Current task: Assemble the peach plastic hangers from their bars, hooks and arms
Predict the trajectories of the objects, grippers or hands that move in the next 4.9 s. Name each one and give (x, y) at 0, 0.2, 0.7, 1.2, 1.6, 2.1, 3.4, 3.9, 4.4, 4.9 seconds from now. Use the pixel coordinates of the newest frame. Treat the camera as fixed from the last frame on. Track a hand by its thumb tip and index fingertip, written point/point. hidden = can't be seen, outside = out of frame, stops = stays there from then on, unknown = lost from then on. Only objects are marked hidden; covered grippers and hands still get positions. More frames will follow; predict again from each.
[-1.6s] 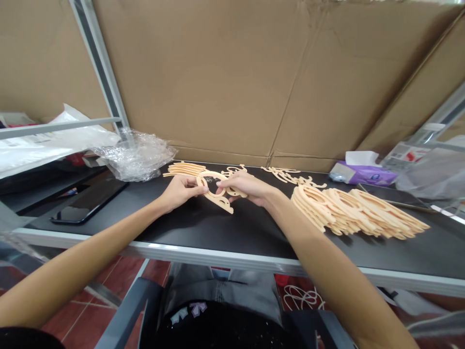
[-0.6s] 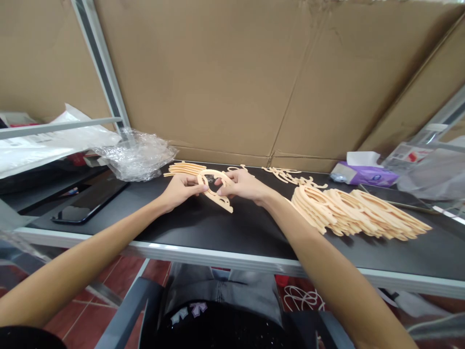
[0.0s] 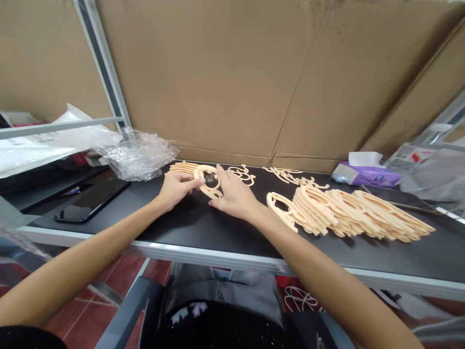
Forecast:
folded peach plastic hanger: (211, 184) (211, 183) (221, 178) (292, 201) (286, 209) (285, 217) (283, 207) stops
curved peach hanger arm: hidden hidden hidden hidden hidden hidden hidden (201, 189) (193, 200) (198, 204)
left hand: (206, 181)/(200, 190) (205, 181)/(200, 188) (203, 169)/(203, 182) (209, 178)/(208, 187) (210, 183)/(208, 191) (209, 186)/(208, 189) (185, 180)/(186, 177) (201, 189)/(198, 189) (198, 189)/(200, 185) (196, 196)/(206, 193)
right hand: (211, 202)/(213, 166) (216, 198)/(213, 165) (228, 194)/(225, 164) (289, 210)/(297, 189) (281, 214)/(291, 203) (266, 205)/(262, 207) (228, 183)/(229, 182) (227, 182)/(226, 181) (231, 185)/(228, 184) (220, 188)/(218, 190)

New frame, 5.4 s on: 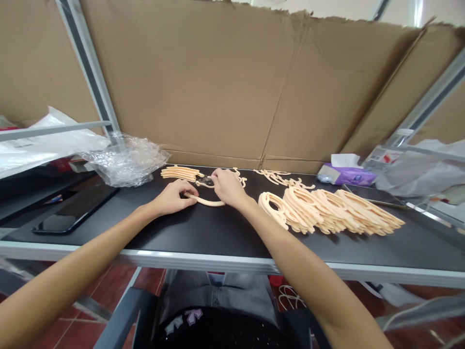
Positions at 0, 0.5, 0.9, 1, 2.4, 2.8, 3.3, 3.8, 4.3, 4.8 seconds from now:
curved peach hanger arm: (206, 202) (206, 192) (207, 196) (207, 197) (207, 198) (207, 198) (204, 199) (203, 198) (207, 194) (205, 191)
peach hanger hook: (206, 184) (209, 186) (209, 187) (208, 188) (204, 190) (201, 190) (199, 173) (199, 174) (200, 178) (193, 175)
left hand: (196, 200)/(197, 198) (195, 198)/(191, 200) (193, 196)/(194, 197) (194, 197)/(195, 197) (197, 198)/(198, 195) (199, 198)/(200, 194) (196, 186)/(196, 186) (194, 185)/(193, 185) (198, 192)/(196, 190) (197, 187)/(193, 186)
right hand: (214, 176)/(211, 178) (219, 168)/(214, 172) (216, 168)/(211, 171) (214, 169)/(209, 172) (206, 172)/(201, 174) (208, 170)/(202, 171) (209, 183)/(206, 182) (202, 187)/(208, 195) (206, 194)/(207, 197) (209, 194)/(207, 195)

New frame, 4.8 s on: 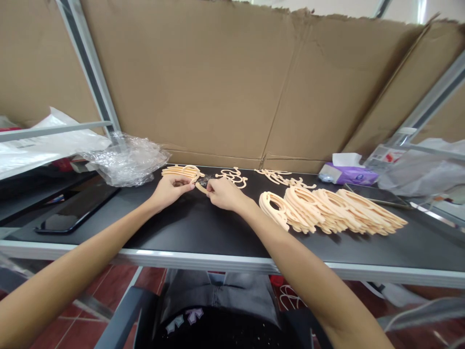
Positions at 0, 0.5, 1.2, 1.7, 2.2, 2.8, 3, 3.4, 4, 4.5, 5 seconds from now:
peach hanger hook: (194, 174) (188, 179) (191, 180) (188, 183) (185, 188) (186, 189) (185, 191) stops
left hand: (197, 187)/(194, 186) (198, 190)/(196, 190) (194, 187)/(193, 187) (194, 189)/(195, 187) (195, 191)/(193, 188) (188, 189)/(194, 189) stops
right hand: (210, 194)/(207, 195) (209, 192)/(203, 183) (204, 188)/(205, 195) stops

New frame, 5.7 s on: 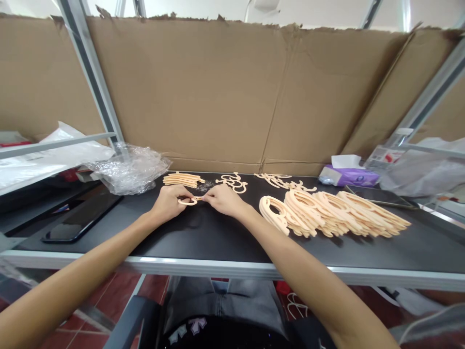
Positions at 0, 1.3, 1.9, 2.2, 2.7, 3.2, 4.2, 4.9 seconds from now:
left hand: (192, 197)/(194, 199) (198, 199)/(195, 200) (200, 202)/(200, 203) (197, 197)/(196, 198) (200, 201)/(198, 202) (197, 201)/(197, 202) (201, 206)/(203, 205) (200, 206)/(202, 209)
right hand: (203, 198)/(204, 204) (206, 199)/(204, 202) (205, 194)/(204, 201) (206, 197)/(204, 203) (207, 201)/(207, 206) (205, 202)/(206, 208) (208, 202)/(209, 208) (211, 204)/(209, 209)

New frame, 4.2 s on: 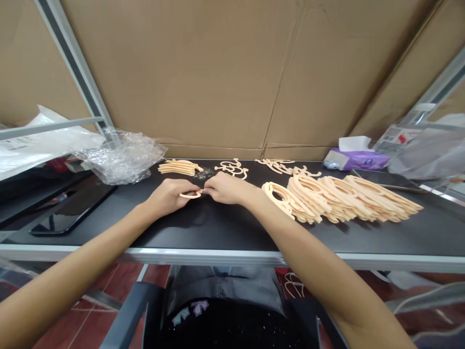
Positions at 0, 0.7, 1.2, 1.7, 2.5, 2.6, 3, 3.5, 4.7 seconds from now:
curved peach hanger arm: (203, 191) (205, 194) (206, 193) (204, 198) (201, 204) stops
peach hanger hook: (190, 196) (188, 196) (185, 193) (183, 189) (185, 192) stops
left hand: (198, 194)/(200, 193) (197, 194)/(200, 197) (200, 196)/(200, 196) (198, 202)/(198, 200) (196, 209)/(198, 208) (196, 209)/(199, 206) (193, 211)/(195, 209) (192, 213)/(194, 210) (196, 206)/(196, 206)
right hand: (206, 190)/(207, 196) (209, 192)/(208, 198) (210, 190)/(207, 195) (208, 196)/(204, 200) (205, 203)/(201, 205) (205, 203)/(201, 206) (206, 203)/(201, 207) (206, 202)/(202, 207) (208, 200)/(205, 206)

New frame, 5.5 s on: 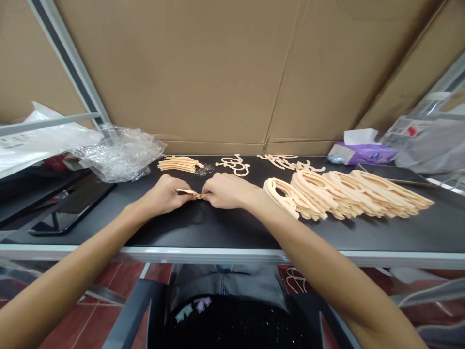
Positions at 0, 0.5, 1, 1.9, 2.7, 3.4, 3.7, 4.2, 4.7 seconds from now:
curved peach hanger arm: (202, 196) (203, 197) (201, 194) (194, 190) (197, 195) (201, 198) (201, 198) (201, 198) (212, 192)
peach hanger hook: (187, 191) (188, 188) (189, 186) (197, 173) (190, 183) (186, 192) (186, 192) (186, 192) (192, 193)
curved peach hanger arm: hidden hidden hidden hidden hidden (176, 173) (177, 177) (173, 157) (210, 162)
right hand: (208, 196)/(207, 200) (211, 197)/(207, 199) (206, 195)/(207, 199) (196, 191)/(194, 192) (202, 192)/(206, 200) unknown

